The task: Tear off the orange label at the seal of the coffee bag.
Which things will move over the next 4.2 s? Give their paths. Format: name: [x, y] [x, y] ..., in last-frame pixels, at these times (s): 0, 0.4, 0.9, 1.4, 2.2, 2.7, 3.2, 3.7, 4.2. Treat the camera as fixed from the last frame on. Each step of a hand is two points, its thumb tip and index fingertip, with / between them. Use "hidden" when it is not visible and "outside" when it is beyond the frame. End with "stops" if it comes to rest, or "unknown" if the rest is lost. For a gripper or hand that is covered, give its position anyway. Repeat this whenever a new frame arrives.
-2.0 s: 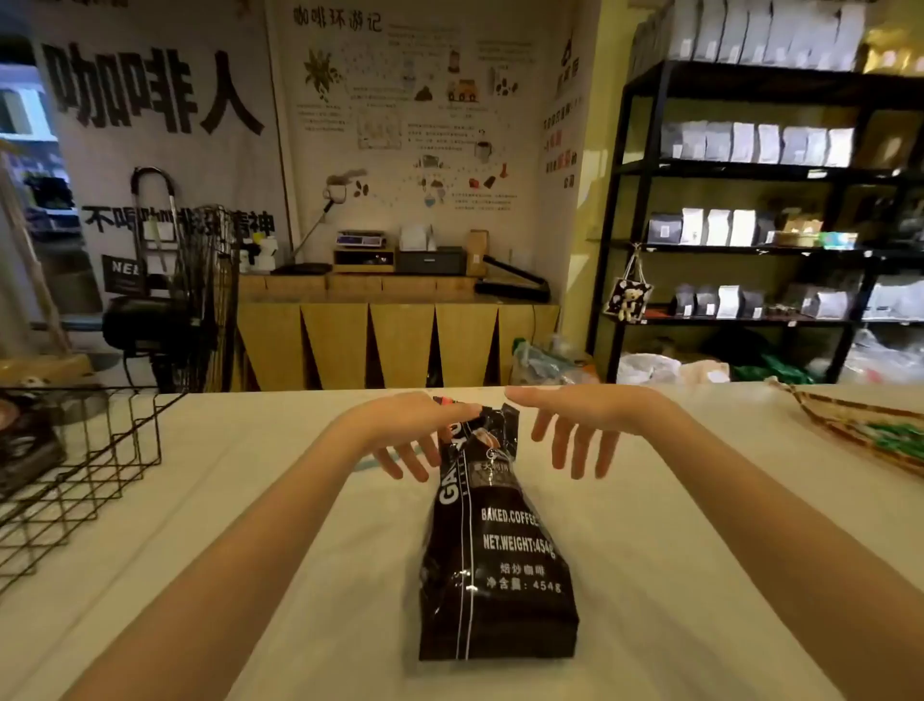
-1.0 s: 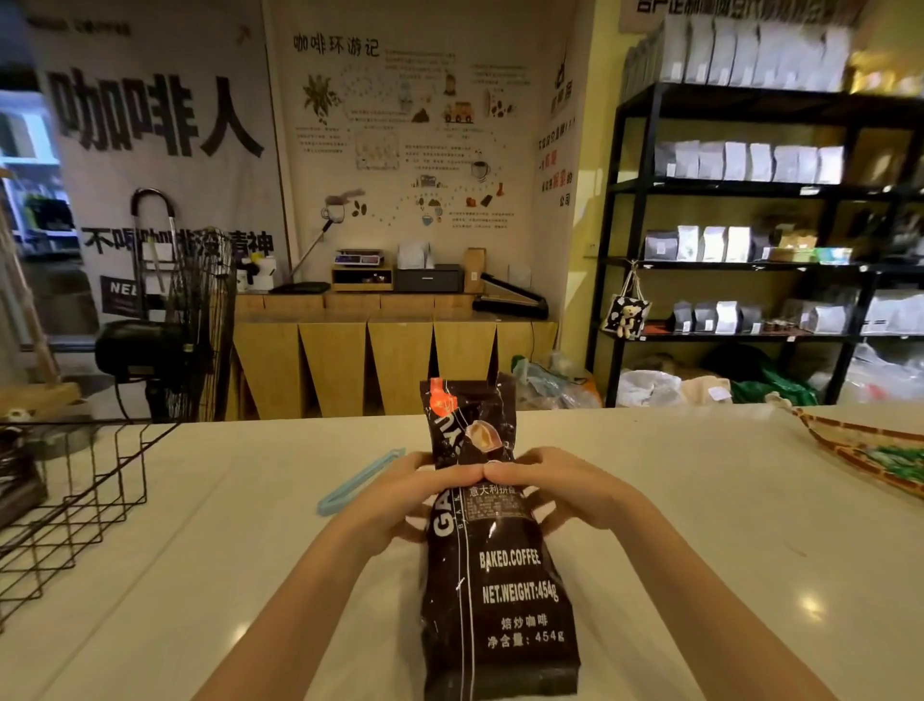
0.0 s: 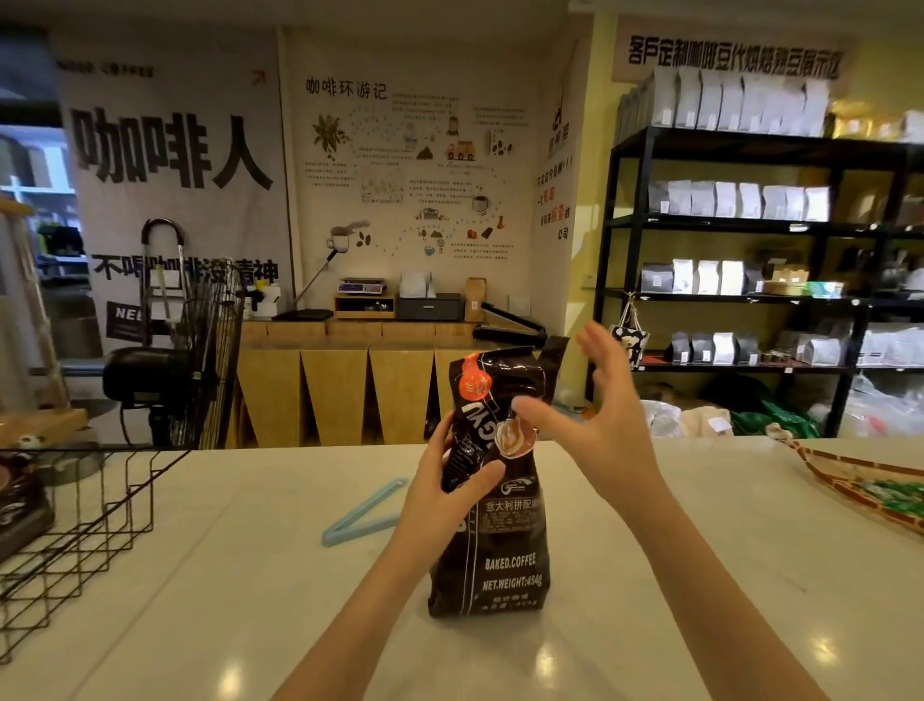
dark brown coffee bag: [492, 494] [487, 500] [497, 489] [510, 481] [504, 491] [519, 501] [513, 503] stops
left hand: [504, 466]/[462, 406] [506, 475]/[466, 413] [512, 476]/[468, 424] [518, 478]/[484, 436] [478, 467]/[480, 450] [492, 472]/[502, 475] [490, 455]/[492, 439] [506, 457]/[509, 447] [499, 493]/[494, 461]
right hand: [511, 399]/[577, 323] [449, 399]/[435, 390] [468, 376]/[455, 376] [482, 350]/[475, 328] [470, 375]/[459, 362] [478, 362]/[475, 358] [462, 364]/[472, 363] [481, 345]/[489, 356] [461, 371]/[467, 365]

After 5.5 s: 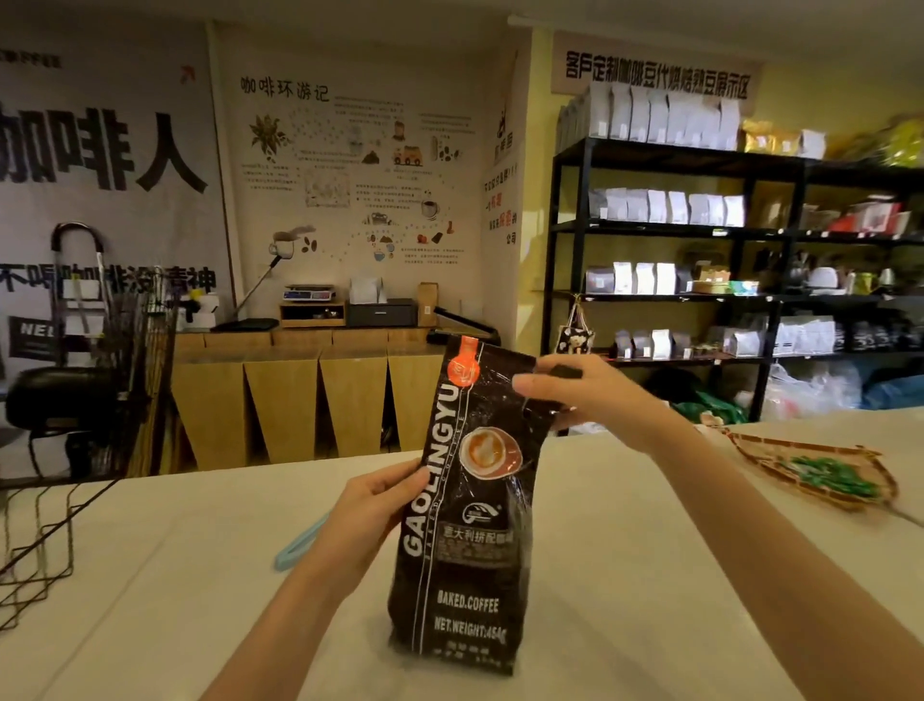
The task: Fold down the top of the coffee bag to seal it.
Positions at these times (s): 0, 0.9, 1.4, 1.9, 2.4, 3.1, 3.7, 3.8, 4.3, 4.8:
dark brown coffee bag: [472, 509] [482, 501] [503, 494] [506, 481] [508, 492] [498, 482] [508, 464] [506, 464] [463, 465] [457, 462]
left hand: [433, 477]/[445, 462] [528, 503]/[447, 451] [535, 516]/[465, 442] [553, 519]/[476, 439] [539, 533]/[498, 442] [535, 490]/[470, 428] [506, 495]/[498, 491] [501, 495]/[496, 491] [467, 468]/[458, 473] [508, 489]/[495, 476]
right hand: [508, 386]/[507, 384] [507, 362]/[520, 386] [521, 359]/[536, 385] [473, 389]/[488, 304] [498, 425]/[496, 416] [474, 399]/[474, 390] [486, 376]/[478, 371] [479, 369]/[474, 366] [467, 378]/[506, 342] [473, 415]/[468, 442]

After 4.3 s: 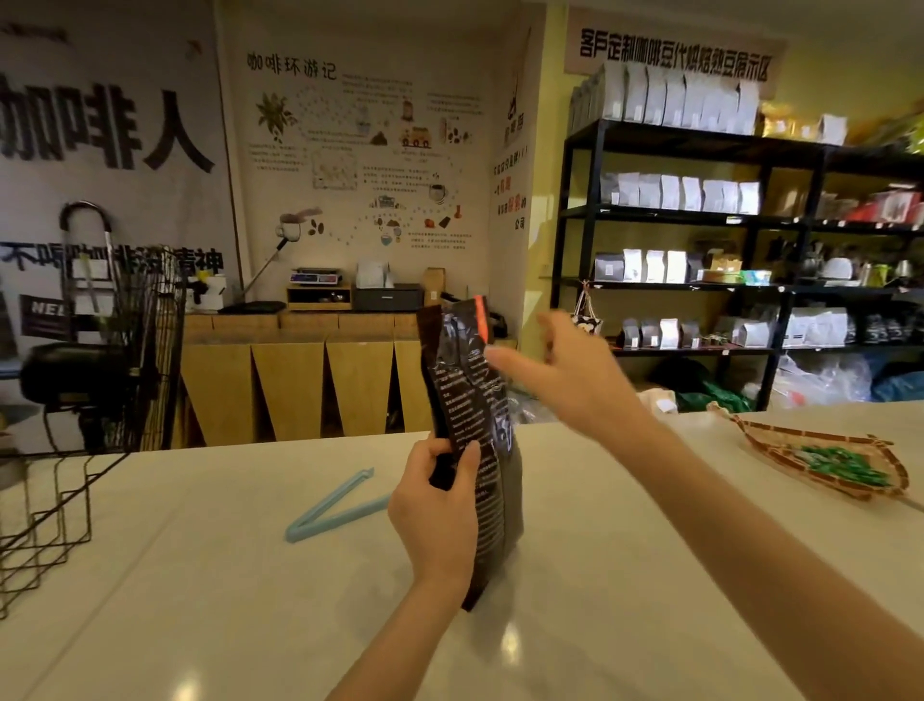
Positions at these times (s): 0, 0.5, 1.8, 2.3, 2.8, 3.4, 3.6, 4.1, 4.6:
dark brown coffee bag: [476, 441] [470, 438] [474, 486] [473, 489] [476, 499] [479, 514] [477, 516] [480, 522] [481, 525]
left hand: [480, 444]/[471, 448] [520, 465]/[508, 452] [432, 386]/[455, 407] [430, 372]/[411, 320] [450, 388]/[425, 324] [450, 383]/[462, 395] [446, 392]/[459, 394] stops
right hand: [482, 353]/[520, 320] [486, 392]/[480, 419] [502, 390]/[482, 401] [506, 387]/[538, 307] [515, 408]/[512, 344] [512, 399]/[488, 397] [512, 401]/[498, 405] [520, 401]/[500, 398] [523, 392]/[494, 403]

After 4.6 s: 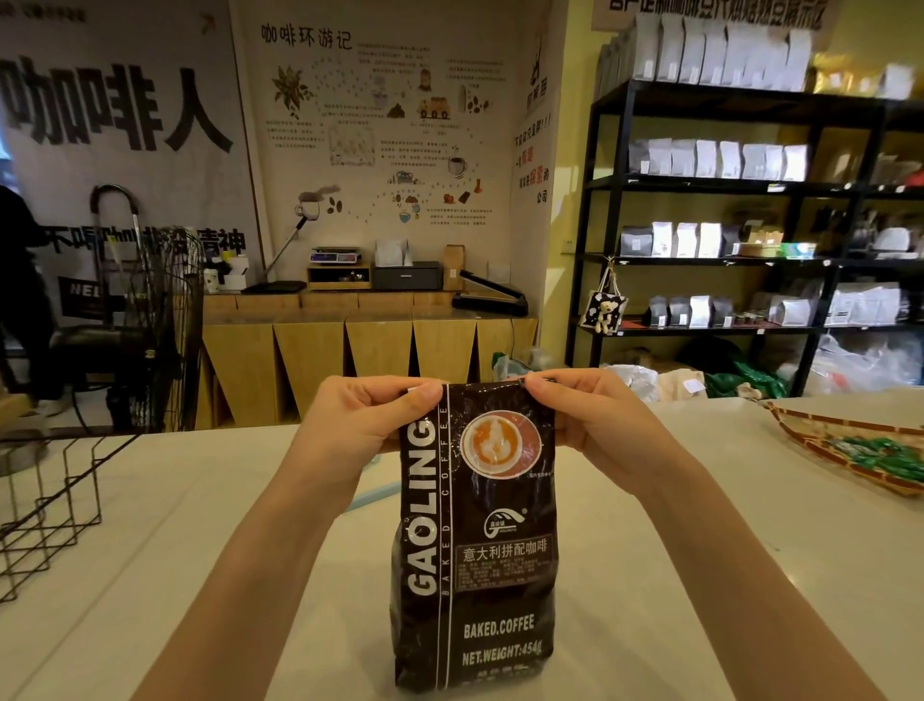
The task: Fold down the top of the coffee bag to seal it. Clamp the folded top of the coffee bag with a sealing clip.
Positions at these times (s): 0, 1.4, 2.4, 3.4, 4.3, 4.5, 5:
light blue sealing clip: [374, 494] [375, 414] [494, 410] [492, 414] [508, 414] [503, 414] [493, 408]
left hand: [436, 391]/[454, 385] [335, 436]/[341, 429] [440, 401]/[441, 360] [437, 407]/[451, 373] [489, 411]/[489, 371] [483, 412]/[477, 374] [471, 403]/[462, 367]
right hand: [526, 384]/[494, 395] [508, 387]/[502, 387] [509, 388]/[506, 390] [538, 414]/[528, 397] [556, 412]/[538, 397] [552, 410]/[535, 395] [543, 402]/[527, 385]

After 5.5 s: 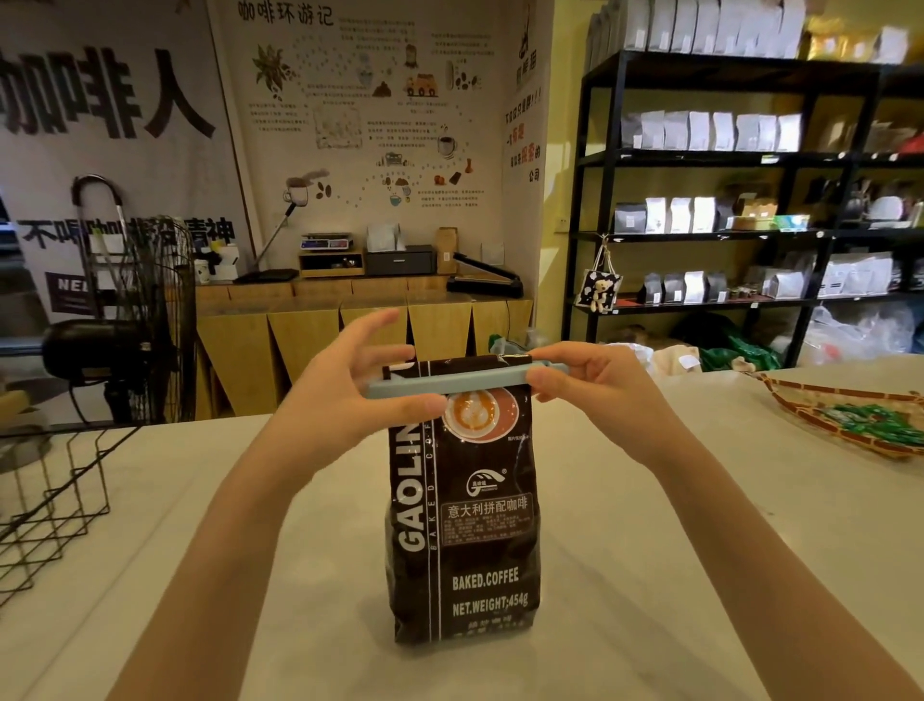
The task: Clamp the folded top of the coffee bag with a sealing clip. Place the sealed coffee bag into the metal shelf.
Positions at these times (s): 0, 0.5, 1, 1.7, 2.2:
dark brown coffee bag: [463, 499] [458, 494] [380, 418] outside outside
light blue sealing clip: [465, 380] [452, 373] [355, 294] outside outside
left hand: [450, 405]/[412, 305] [438, 473]/[423, 424] [360, 399]/[330, 359] outside outside
right hand: [534, 371]/[516, 357] [487, 467]/[482, 426] [422, 400]/[412, 367] outside outside

